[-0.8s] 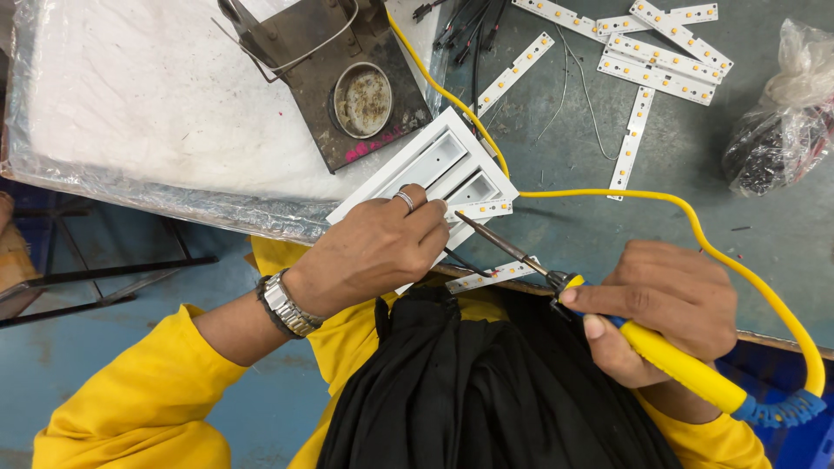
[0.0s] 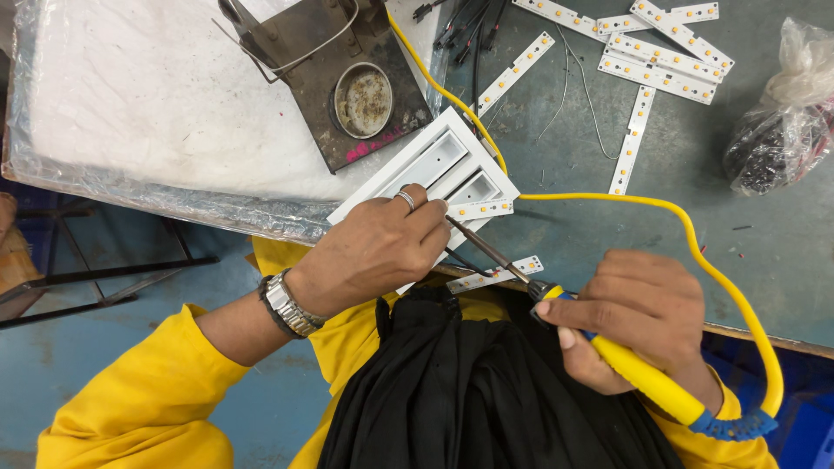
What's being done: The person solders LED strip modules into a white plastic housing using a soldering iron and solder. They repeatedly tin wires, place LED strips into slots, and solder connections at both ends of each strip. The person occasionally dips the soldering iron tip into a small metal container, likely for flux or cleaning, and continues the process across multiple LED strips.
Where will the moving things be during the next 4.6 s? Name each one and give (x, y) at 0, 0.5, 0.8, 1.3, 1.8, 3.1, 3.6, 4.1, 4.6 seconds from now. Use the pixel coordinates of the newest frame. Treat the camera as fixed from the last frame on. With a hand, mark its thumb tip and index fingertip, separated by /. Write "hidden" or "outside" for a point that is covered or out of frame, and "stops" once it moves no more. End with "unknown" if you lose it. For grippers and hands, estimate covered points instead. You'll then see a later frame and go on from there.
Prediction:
yellow and blue soldering iron: (593, 336) (665, 312) (756, 269) (718, 259) (704, 230) (756, 216) (593, 224) (541, 227) (633, 166)
white LED strip module: (477, 210) (473, 209) (472, 205) (476, 205) (478, 206) (479, 208) (491, 145) (460, 155) (485, 185)
left hand: (424, 242)/(422, 236) (422, 243)/(421, 236) (419, 241)/(426, 224) (425, 243)/(426, 234) (429, 242)/(427, 234) (431, 236)/(434, 223) (462, 195)/(455, 188) (455, 185)/(453, 178) (440, 206)/(445, 191)
right hand: (562, 320)/(550, 307) (645, 303)/(639, 281) (776, 266)/(744, 256) (691, 246)/(686, 230) (675, 216)/(665, 203) (784, 257)/(769, 196) (534, 253)/(571, 229) (475, 223)/(507, 244) (517, 190)/(600, 189)

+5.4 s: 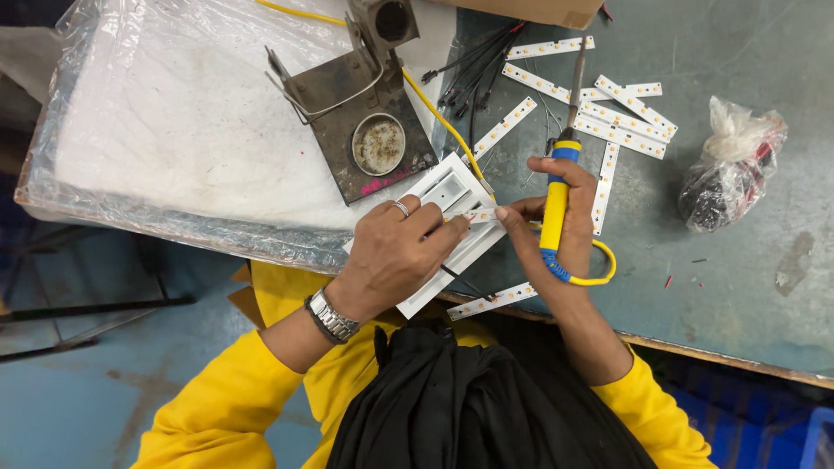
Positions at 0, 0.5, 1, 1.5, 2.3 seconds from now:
yellow and blue soldering iron: (564, 163) (555, 164) (546, 165) (550, 168) (580, 152)
white LED strip module: (482, 215) (478, 217) (477, 224) (478, 227) (497, 223)
left hand: (455, 236)/(462, 222) (442, 224)/(456, 211) (457, 226)/(452, 223) (460, 217)/(456, 214) (482, 218)/(476, 213)
right hand: (500, 212)/(546, 167) (496, 214)/(537, 167) (497, 225)/(530, 171) (500, 228)/(538, 172) (531, 225)/(571, 163)

